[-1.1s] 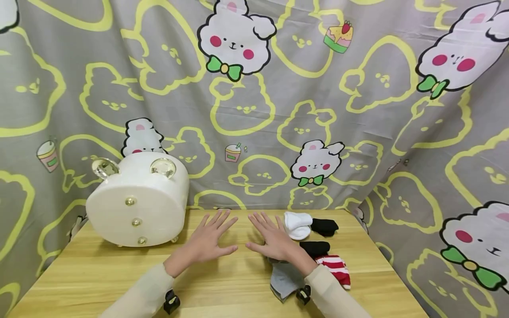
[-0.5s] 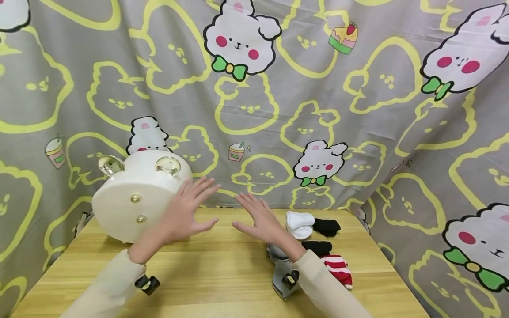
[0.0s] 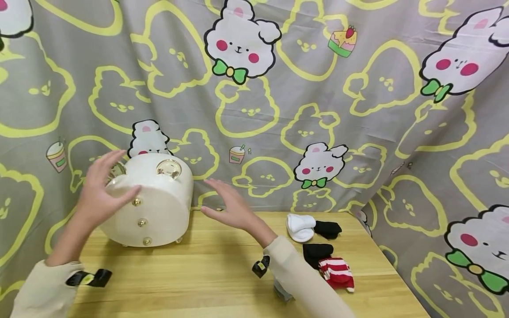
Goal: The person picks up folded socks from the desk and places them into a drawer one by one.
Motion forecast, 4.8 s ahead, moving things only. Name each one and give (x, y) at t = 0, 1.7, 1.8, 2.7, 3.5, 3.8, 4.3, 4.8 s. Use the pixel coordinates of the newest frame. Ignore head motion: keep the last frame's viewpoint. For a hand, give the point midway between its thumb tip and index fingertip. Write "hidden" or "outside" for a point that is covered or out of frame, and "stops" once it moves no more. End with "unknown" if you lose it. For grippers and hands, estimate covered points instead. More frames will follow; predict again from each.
white drawer organizer with gold ears and knobs: (146, 200) (148, 201) (150, 202) (192, 201) (223, 202) (231, 202) stops
left hand: (130, 170) (101, 201) (103, 201) (152, 200) (187, 198) (195, 199) (199, 197) (200, 198)
right hand: (201, 195) (179, 196) (181, 196) (224, 200) (256, 200) (264, 200) stops

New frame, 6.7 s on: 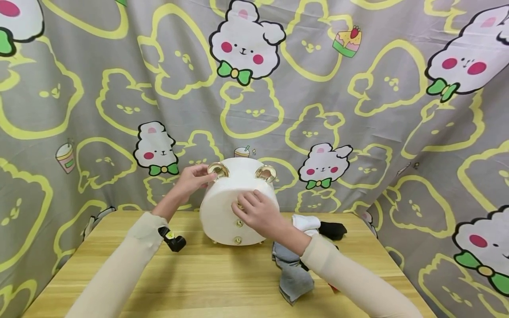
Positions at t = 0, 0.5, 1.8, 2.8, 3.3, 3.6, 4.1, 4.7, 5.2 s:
right hand: (237, 205) (238, 204) (238, 208) (238, 229) (236, 240) (236, 243) (236, 243) (237, 244) (247, 228)

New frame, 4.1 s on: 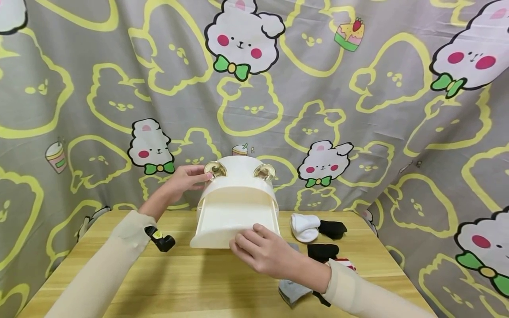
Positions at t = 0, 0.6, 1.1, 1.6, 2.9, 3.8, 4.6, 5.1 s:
folded gray sock: (285, 258) (285, 258) (285, 258) (285, 258) (285, 258) (289, 253) (291, 251) (296, 240)
right hand: (233, 247) (234, 248) (245, 231) (284, 201) (287, 243) (285, 252) (289, 248) (295, 235)

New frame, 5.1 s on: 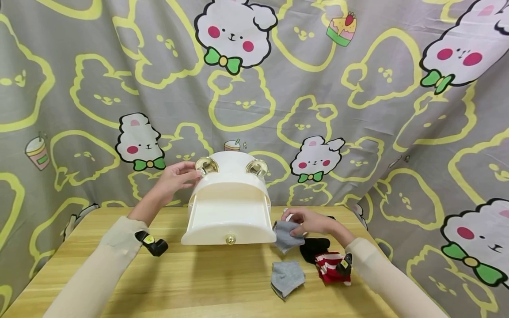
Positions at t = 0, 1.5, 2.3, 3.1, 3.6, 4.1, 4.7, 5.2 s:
folded gray sock: (288, 236) (265, 187) (226, 202) (216, 209) (212, 214) stops
right hand: (287, 230) (265, 178) (225, 193) (214, 204) (211, 211) (212, 211) (213, 210) (213, 207)

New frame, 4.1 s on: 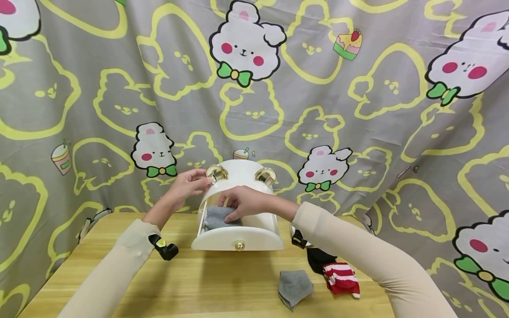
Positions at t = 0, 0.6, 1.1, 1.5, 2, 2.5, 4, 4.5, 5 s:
right hand: (222, 216) (223, 215) (223, 212) (226, 210) (238, 207) (268, 200) (293, 260) (292, 271) (291, 277)

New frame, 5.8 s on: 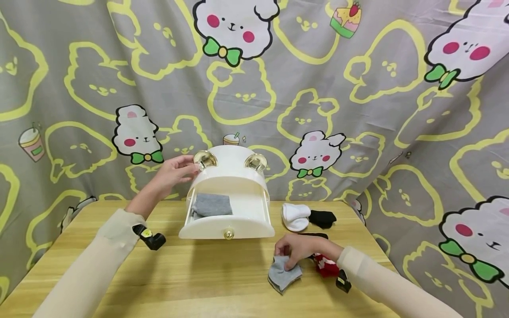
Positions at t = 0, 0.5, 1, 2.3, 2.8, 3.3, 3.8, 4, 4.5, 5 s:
folded gray sock: (284, 273) (284, 272) (285, 270) (298, 232) (298, 214) (276, 199) (258, 205) (256, 206) (249, 210) (248, 209)
right hand: (283, 268) (283, 266) (284, 262) (299, 225) (298, 207) (279, 191) (260, 197) (256, 199) (247, 203) (247, 204)

